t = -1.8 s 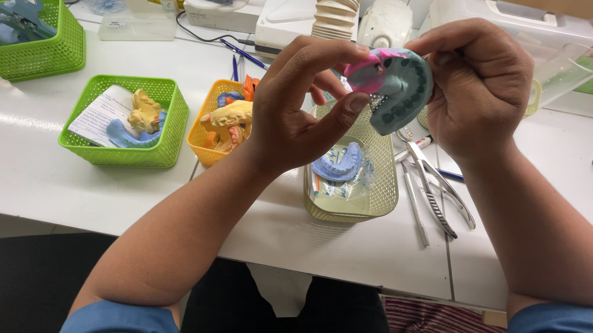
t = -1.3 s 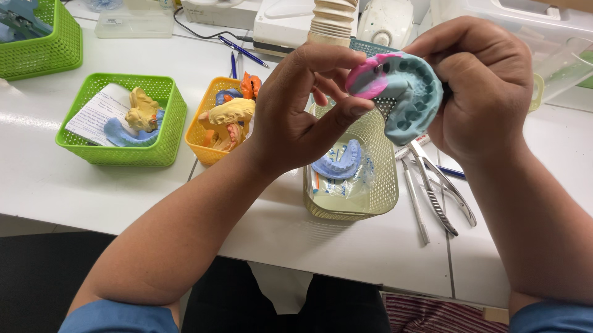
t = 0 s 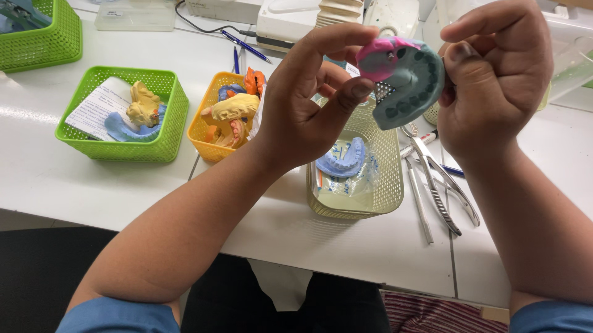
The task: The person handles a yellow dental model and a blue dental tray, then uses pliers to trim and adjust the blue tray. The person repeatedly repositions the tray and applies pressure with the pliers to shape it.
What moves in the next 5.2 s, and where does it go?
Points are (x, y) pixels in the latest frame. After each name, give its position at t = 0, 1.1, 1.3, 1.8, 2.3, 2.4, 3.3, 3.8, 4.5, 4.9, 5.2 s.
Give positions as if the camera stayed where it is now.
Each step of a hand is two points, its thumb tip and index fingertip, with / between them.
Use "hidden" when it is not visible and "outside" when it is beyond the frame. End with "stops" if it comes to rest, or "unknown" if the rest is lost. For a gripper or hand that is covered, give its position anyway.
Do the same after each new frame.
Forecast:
teal and pink dental impression tray: (404, 79) (407, 101) (405, 100) (382, 112) (349, 191) (349, 191) (349, 191) (349, 191) hidden hidden hidden
blue dental arch cast: (342, 162) (342, 162) (342, 162) (342, 162) (332, 160) (331, 160) outside outside outside outside outside
metal cutting pliers: (437, 178) (437, 178) (437, 178) (437, 178) (437, 178) (437, 178) (434, 184) (433, 186) outside outside outside
left hand: (372, 87)/(364, 42) (368, 99)/(371, 73) (368, 94)/(369, 76) (350, 80)/(350, 80) (359, 91)/(353, 88) (359, 93)/(355, 89) (431, 322)/(429, 219) outside outside outside outside
right hand: (465, 48)/(464, 45) (465, 66)/(486, 61) (465, 55)/(476, 52) (406, 73)/(404, 64) (355, 164)/(348, 147) (349, 165)/(354, 156) (438, 234)/(411, 231) (420, 238)/(449, 215) outside outside outside

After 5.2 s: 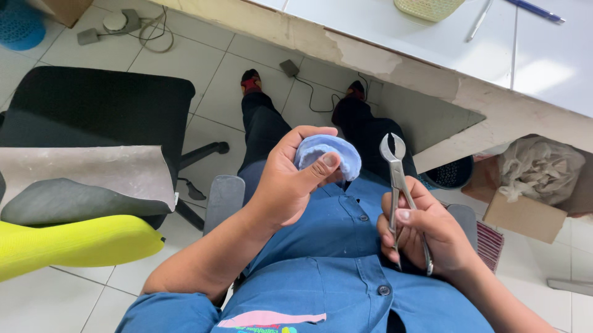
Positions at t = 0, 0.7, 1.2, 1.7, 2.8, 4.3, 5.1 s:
blue dental arch cast: (328, 154) (308, 144) (313, 145) (318, 148) (325, 161) (327, 143) (329, 143)
metal cutting pliers: (401, 190) (385, 194) (410, 173) (403, 179) (386, 185) (361, 157) (359, 161)
left hand: (331, 156)/(332, 135) (302, 144)/(304, 119) (311, 146)/(303, 131) (323, 152)/(316, 127) (340, 169)/(328, 142) (339, 134)/(331, 125) (342, 135)/(336, 125)
right hand: (404, 214)/(402, 202) (392, 220)/(391, 224) (413, 193)/(409, 204) (420, 199)/(409, 222) (392, 211)/(421, 223) (354, 161)/(366, 160) (355, 167)/(364, 150)

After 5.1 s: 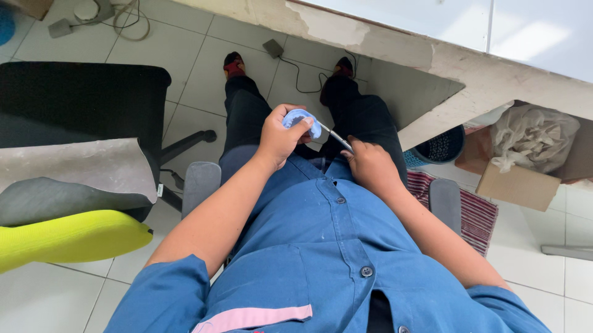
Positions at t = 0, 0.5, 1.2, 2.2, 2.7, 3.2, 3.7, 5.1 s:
blue dental arch cast: (302, 121) (302, 122) (301, 122) (301, 124) (300, 119) (308, 116) (302, 114) (278, 125)
metal cutting pliers: (338, 139) (337, 137) (336, 136) (336, 139) (341, 131) (365, 115) (359, 117) (332, 112)
left hand: (316, 113)/(311, 103) (318, 113)/(312, 104) (317, 112)/(309, 104) (316, 114)/(309, 105) (311, 106)/(307, 102) (318, 110)/(310, 95) (312, 95)/(312, 89) (281, 122)/(276, 112)
right hand: (333, 146)/(342, 127) (333, 144)/(338, 123) (334, 144)/(338, 121) (323, 138)/(343, 138) (330, 131)/(345, 132) (353, 118)/(348, 119) (345, 112)/(329, 110) (326, 128)/(318, 116)

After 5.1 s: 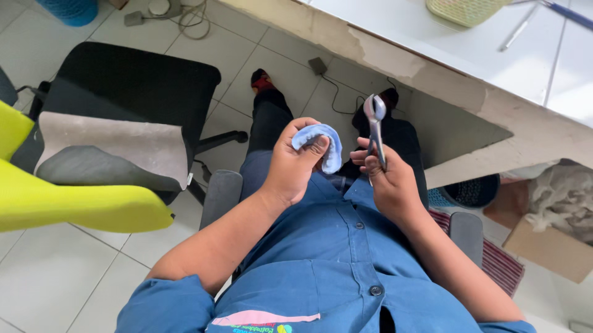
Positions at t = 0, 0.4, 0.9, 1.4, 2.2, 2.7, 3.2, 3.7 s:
blue dental arch cast: (320, 142) (337, 140) (323, 142) (326, 143) (317, 137) (319, 138) stops
metal cutting pliers: (375, 139) (374, 160) (359, 153) (360, 155) stops
left hand: (323, 139)/(320, 129) (342, 135)/(336, 125) (328, 137)/(320, 127) (329, 140)/(321, 130) (320, 135)/(309, 126) (323, 136)/(310, 126) stops
right hand: (366, 154)/(360, 140) (378, 176)/(379, 155) (376, 175)/(368, 153) (377, 176)/(370, 155) (374, 176)/(370, 149) (375, 175)/(375, 145) (379, 178)/(373, 147) (381, 179)/(372, 157)

